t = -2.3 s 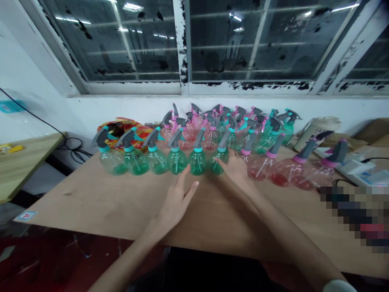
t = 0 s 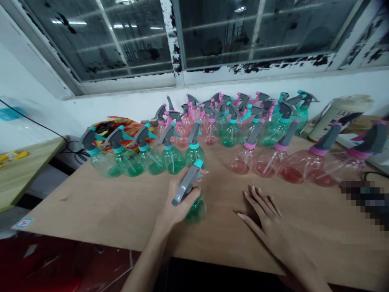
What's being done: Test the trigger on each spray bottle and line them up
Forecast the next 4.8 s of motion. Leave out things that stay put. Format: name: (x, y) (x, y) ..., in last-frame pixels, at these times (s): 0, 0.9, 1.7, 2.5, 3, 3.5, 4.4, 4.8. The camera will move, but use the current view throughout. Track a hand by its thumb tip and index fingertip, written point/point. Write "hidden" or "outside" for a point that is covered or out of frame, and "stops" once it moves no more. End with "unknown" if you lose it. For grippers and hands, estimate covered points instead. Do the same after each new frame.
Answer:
left hand: (198, 187)/(205, 171) (198, 185)/(202, 167) (196, 185)/(201, 178) (199, 185)/(203, 168) (200, 180)/(202, 179) (200, 182)/(204, 168) (205, 175)/(203, 178) (201, 179)/(202, 170)

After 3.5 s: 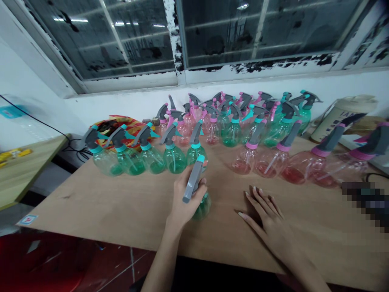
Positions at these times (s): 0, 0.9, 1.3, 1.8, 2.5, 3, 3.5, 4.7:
green spray bottle: (198, 196) (198, 196) (199, 196) (199, 196) (198, 197) (210, 197) (215, 181) (221, 153)
left hand: (202, 181)/(206, 167) (207, 174)/(205, 178) (203, 178)/(204, 169) (205, 176)/(206, 170) (211, 180)/(206, 167) (231, 188)/(217, 161) (196, 197)/(184, 170) (194, 207)/(195, 196)
right hand: (243, 217)/(247, 193) (243, 217)/(247, 193) (244, 217)/(247, 192) (243, 217)/(247, 193) (243, 218)/(246, 194) (206, 221)/(218, 189) (212, 194)/(224, 175) (217, 161)/(232, 147)

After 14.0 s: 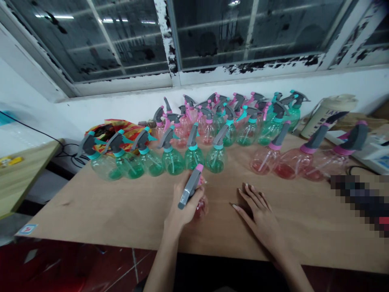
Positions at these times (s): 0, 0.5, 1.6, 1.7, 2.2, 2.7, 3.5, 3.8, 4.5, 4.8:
pink spray bottle: (196, 200) hidden (249, 190) (249, 182) (243, 158) (240, 154) stops
pink spray bottle: (267, 157) (267, 157) (267, 157) (267, 157) (267, 157) (267, 157) (268, 159) (270, 175) (267, 179) (269, 165)
right hand: (237, 209)/(240, 190) (237, 209)/(239, 191) (247, 202)/(253, 186) (246, 192)/(256, 178) (240, 163)/(251, 155) (246, 159)/(258, 150) (267, 158)/(277, 157) (264, 177)/(279, 174) (261, 178)/(278, 174) (266, 162)/(280, 159)

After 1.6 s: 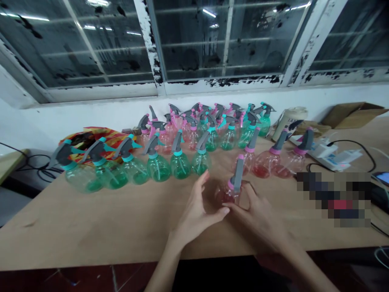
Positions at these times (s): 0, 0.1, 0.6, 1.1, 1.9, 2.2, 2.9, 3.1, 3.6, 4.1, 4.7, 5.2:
pink spray bottle: (230, 191) (230, 184) (225, 162) (222, 159) stops
pink spray bottle: (247, 158) (247, 158) (247, 158) (247, 158) (246, 162) (248, 176) (246, 180) (247, 167) (244, 164) (243, 178) (188, 223) (182, 217)
left hand: (225, 211)/(207, 174) (213, 210)/(201, 182) (190, 215)/(190, 206) (188, 211)/(188, 203) (189, 205)/(183, 196) (198, 206)/(193, 196) (185, 216)/(184, 206) (182, 215)/(181, 205) (181, 213)/(180, 204) (197, 209)/(195, 198) (195, 206)/(190, 186) unknown
right hand: (228, 202)/(233, 187) (228, 193)/(237, 180) (222, 167)/(232, 160) (227, 163)/(237, 154) (244, 161)/(253, 160) (242, 178)/(255, 175) (240, 179)/(255, 174) (244, 165)/(256, 162) (240, 163)/(251, 158) (236, 179)/(249, 176) (174, 239)/(187, 209) (233, 210)/(231, 196)

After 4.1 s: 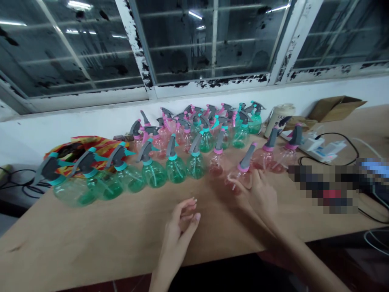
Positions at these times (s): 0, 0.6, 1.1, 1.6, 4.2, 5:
pink spray bottle: (239, 178) (188, 230) (182, 224) (175, 219) (178, 215) (181, 213)
left hand: (197, 214)/(194, 202) (194, 211)/(187, 191) unknown
right hand: (233, 180)/(245, 175) (175, 247)/(186, 215) (232, 211)/(229, 196) (226, 218)/(228, 200) (219, 216)/(222, 195) (219, 216)/(222, 195)

